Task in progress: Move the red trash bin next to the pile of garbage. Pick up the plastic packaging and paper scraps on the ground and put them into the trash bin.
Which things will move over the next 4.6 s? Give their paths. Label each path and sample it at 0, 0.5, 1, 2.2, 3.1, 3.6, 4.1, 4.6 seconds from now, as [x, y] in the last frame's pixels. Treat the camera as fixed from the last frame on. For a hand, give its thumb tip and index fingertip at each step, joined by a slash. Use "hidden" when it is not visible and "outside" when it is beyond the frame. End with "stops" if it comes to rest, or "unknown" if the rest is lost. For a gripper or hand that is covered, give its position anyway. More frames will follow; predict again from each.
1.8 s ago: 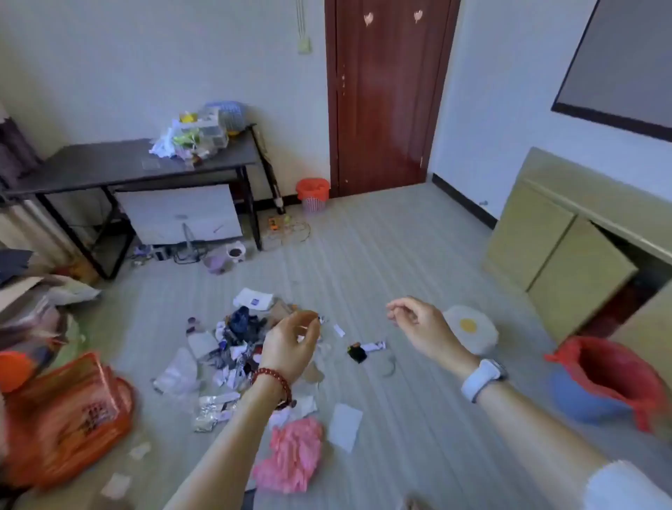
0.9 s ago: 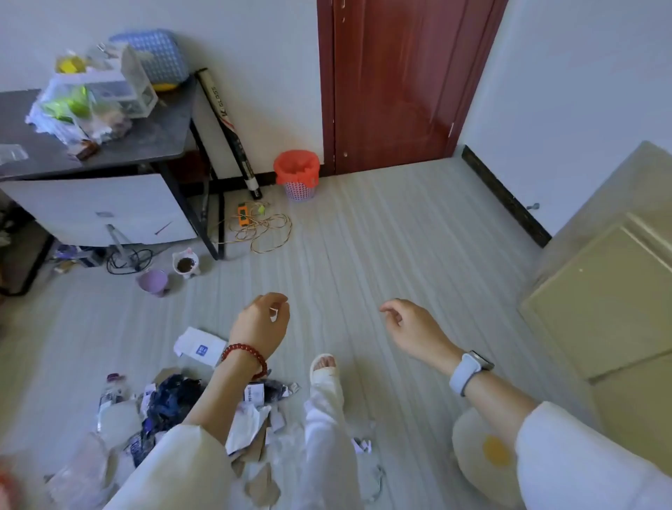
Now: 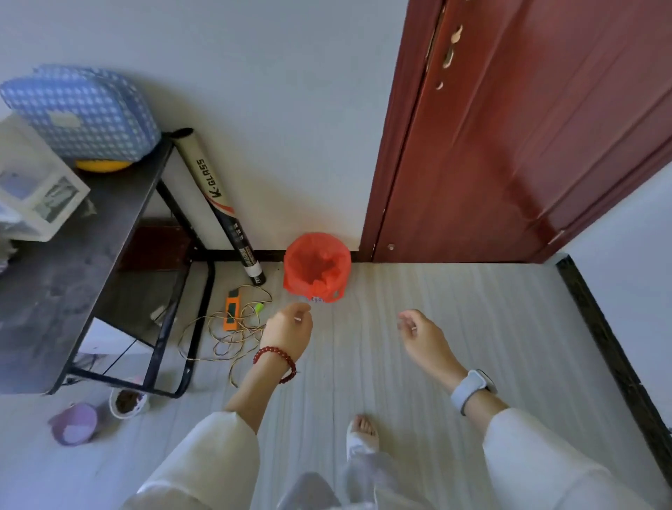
trash bin with red liner: [317, 267] [317, 267] [319, 268] [287, 382] outside hidden hidden outside
left hand: [305, 311]/[309, 305] [281, 241]/[280, 239] [298, 262]/[285, 250] [244, 464]/[240, 469] unknown
right hand: [401, 319]/[396, 312] [349, 242]/[353, 233] [346, 264]/[353, 254] [274, 316]/[257, 313] outside unknown

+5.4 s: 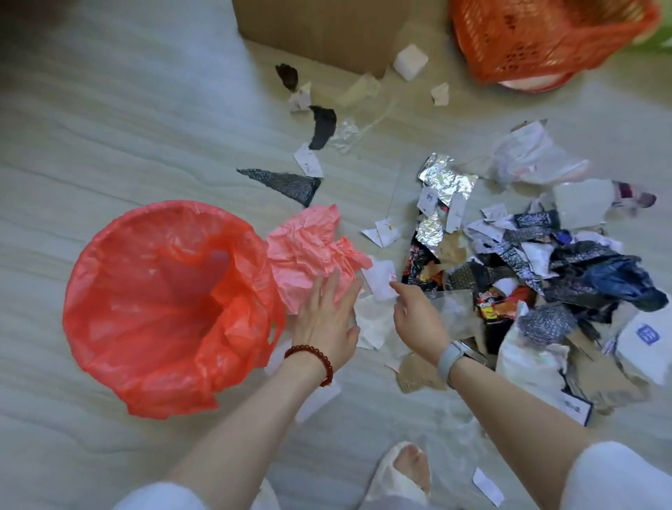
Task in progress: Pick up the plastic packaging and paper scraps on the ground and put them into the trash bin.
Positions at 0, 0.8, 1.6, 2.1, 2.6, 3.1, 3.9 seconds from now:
crumpled pink plastic bag: [310, 252] [366, 280] [161, 282] [189, 313] [203, 326] stops
flat white plastic sleeve: [313, 397] [313, 397] [313, 397] [313, 397] [313, 397] [310, 390] [297, 372]
crumpled white tissue: [373, 321] [373, 321] [373, 321] [373, 321] [373, 321] [369, 324] [426, 308]
left hand: [353, 319]/[357, 272] [363, 277]/[370, 252] [51, 252]/[59, 228] [164, 305]/[161, 279] [355, 349]/[363, 330] [314, 364]/[320, 339] [292, 413]/[305, 371]
right hand: [398, 303]/[390, 280] [404, 251]/[378, 238] [186, 276]/[182, 220] [222, 321]/[193, 290] [375, 297]/[369, 285] [368, 343]/[367, 322] [426, 309]/[421, 294]

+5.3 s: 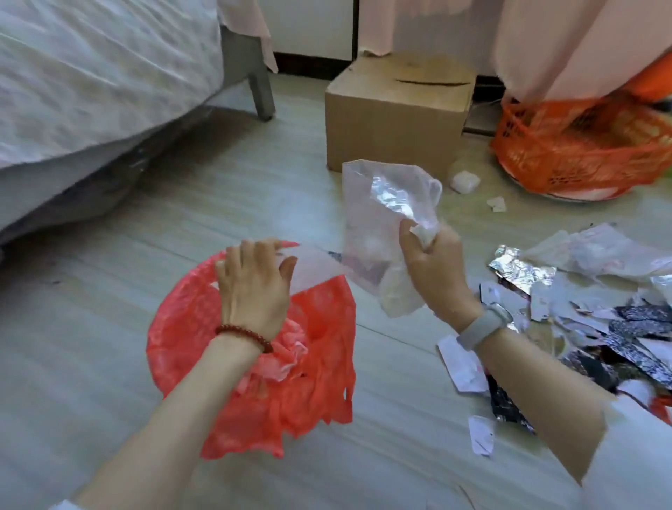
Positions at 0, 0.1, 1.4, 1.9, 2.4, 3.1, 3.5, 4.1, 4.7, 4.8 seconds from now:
flat white plastic sleeve: [304, 268] [302, 294] hidden hidden hidden hidden hidden hidden hidden hidden
crumpled white tissue: [404, 284] [356, 290] hidden hidden hidden hidden hidden hidden hidden hidden
clear plastic bag: [386, 216] [325, 224] [232, 370] stops
black foil-lined snack wrapper: [509, 400] [509, 400] [509, 400] [509, 400] [588, 350] [540, 393] [556, 401] [525, 410] [595, 400] [623, 412]
folded white paper scrap: [462, 364] [462, 364] [462, 364] [462, 364] [462, 364] [447, 384] [454, 369] hidden hidden hidden
small white paper tag: [481, 434] [481, 434] [481, 434] [481, 434] [481, 434] [481, 434] [481, 434] [465, 414] [452, 419] [454, 418]
left hand: [294, 256]/[278, 252] [284, 329]/[276, 312] [373, 267]/[375, 257] [484, 480]/[488, 443] [494, 440]/[493, 371] [435, 390]/[450, 371] [437, 364]/[456, 363] [464, 388]/[462, 387] [462, 426]/[449, 407] [453, 424]/[448, 415]
right hand: [404, 226]/[405, 245] [352, 249]/[341, 237] [412, 249]/[398, 244] [514, 439]/[509, 384] [613, 374]/[605, 339] [530, 441]/[526, 411] [537, 427]/[529, 405] [504, 438]/[532, 402] [582, 426]/[592, 419] [606, 430]/[623, 417]

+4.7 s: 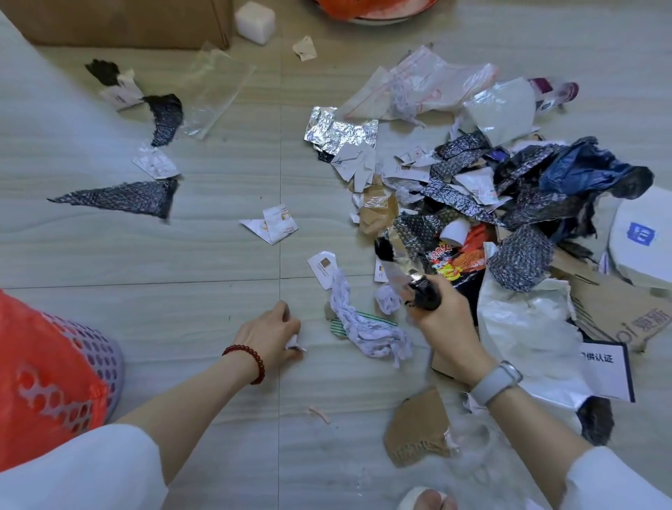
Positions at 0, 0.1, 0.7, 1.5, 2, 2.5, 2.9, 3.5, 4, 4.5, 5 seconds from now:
black foil-lined snack wrapper: [407, 276] [433, 276] [384, 309] [412, 290] [353, 158] outside outside outside outside outside hidden
small white paper tag: [295, 342] [295, 340] [285, 334] [269, 325] hidden hidden hidden hidden hidden hidden hidden
twisted white paper strip: [365, 324] [365, 324] [361, 326] [351, 334] [251, 144] outside outside outside hidden hidden hidden
left hand: [305, 345]/[290, 329] [296, 348]/[287, 342] [356, 345]/[361, 305] [321, 341]/[330, 324] [237, 155]/[221, 157] outside outside outside outside [279, 211]/[289, 193] [336, 479]/[345, 415]
right hand: [403, 302]/[410, 293] [425, 296]/[436, 278] [398, 310]/[380, 277] [398, 295]/[405, 292] [321, 158]/[327, 160] outside outside outside outside [380, 217]/[366, 213] [406, 436]/[387, 385]

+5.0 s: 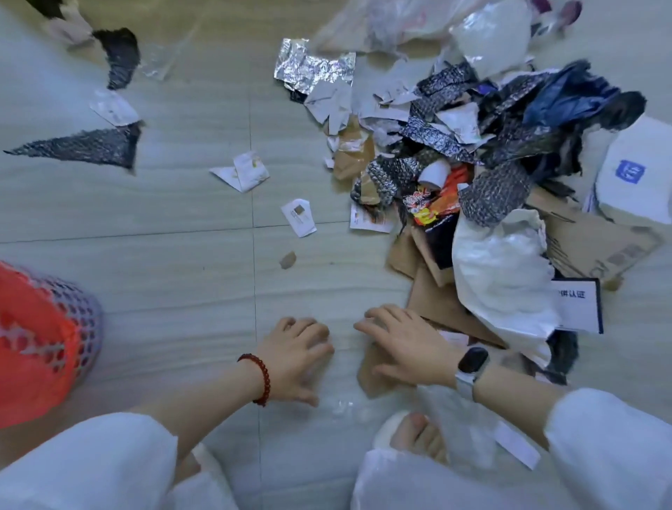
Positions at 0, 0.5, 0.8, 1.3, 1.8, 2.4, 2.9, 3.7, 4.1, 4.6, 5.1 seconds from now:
small clear plastic wrapper: [462, 421] [462, 421] [490, 385] outside outside outside outside outside outside [400, 396] [379, 340]
small black wrapper piece: hidden outside outside outside outside outside hidden hidden [449, 488] [408, 400] [371, 317]
crumpled white label scraps: hidden hidden hidden outside outside outside outside outside [453, 493] [387, 359] [372, 316]
small printed paper scrap: [454, 339] [454, 339] [454, 339] [461, 344] hidden hidden hidden [452, 441] [415, 417] hidden hidden
left hand: [310, 409]/[321, 354] [338, 348]/[342, 351] [372, 303]/[391, 300] [435, 372]/[449, 339] [444, 361]/[445, 346] [422, 371]/[428, 361] [442, 437]/[461, 443] [437, 432]/[448, 437] [425, 416]/[423, 403] [303, 356]/[307, 332] [289, 255]/[286, 241]
right hand: [377, 371]/[361, 326] [454, 433]/[445, 369] [470, 416]/[469, 389] [586, 497]/[566, 495] [482, 502]/[514, 500] outside outside outside outside/[458, 509] [394, 375]/[399, 369] [374, 329]/[377, 332]

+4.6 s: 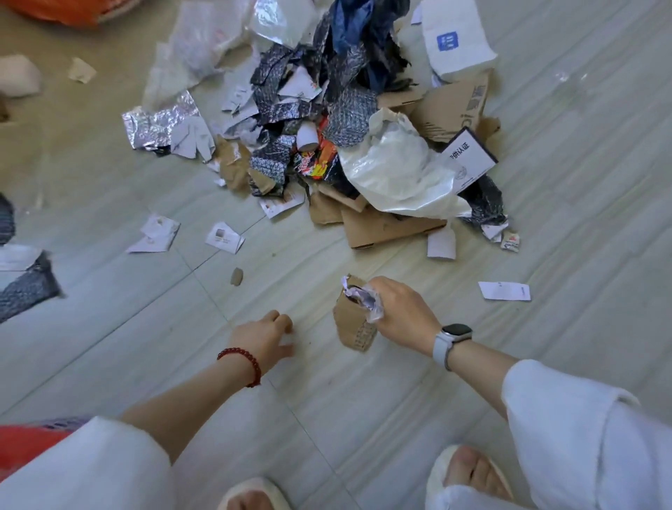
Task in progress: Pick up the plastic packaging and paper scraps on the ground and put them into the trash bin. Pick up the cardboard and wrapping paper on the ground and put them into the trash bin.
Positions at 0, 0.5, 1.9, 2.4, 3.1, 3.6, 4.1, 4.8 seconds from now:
trash bin with red liner: [32, 442] [32, 442] [32, 442] [70, 442] [80, 271] [80, 271] hidden hidden
small clear plastic wrapper: [372, 306] [339, 283] outside outside outside hidden hidden hidden
small black wrapper piece: [399, 314] [327, 273] hidden outside outside hidden hidden hidden
crumpled white label scraps: [359, 294] [326, 271] outside outside hidden hidden hidden hidden
black bubble wrap scrap: [484, 202] [484, 202] [484, 202] [484, 202] [484, 202] [484, 202] [478, 210] [531, 251]
square white paper scrap: [441, 242] [441, 242] [441, 242] [441, 242] [441, 242] [441, 242] [442, 239] [450, 291]
left hand: [297, 341]/[290, 322] [231, 271]/[224, 264] outside outside outside [361, 200]/[375, 181] [446, 283]/[456, 272] [432, 324]/[456, 292]
right hand: [370, 301]/[372, 295] [333, 278]/[335, 278] outside outside [52, 115]/[42, 111] [511, 145]/[492, 144] [482, 245]/[479, 208] [531, 279]/[534, 280]

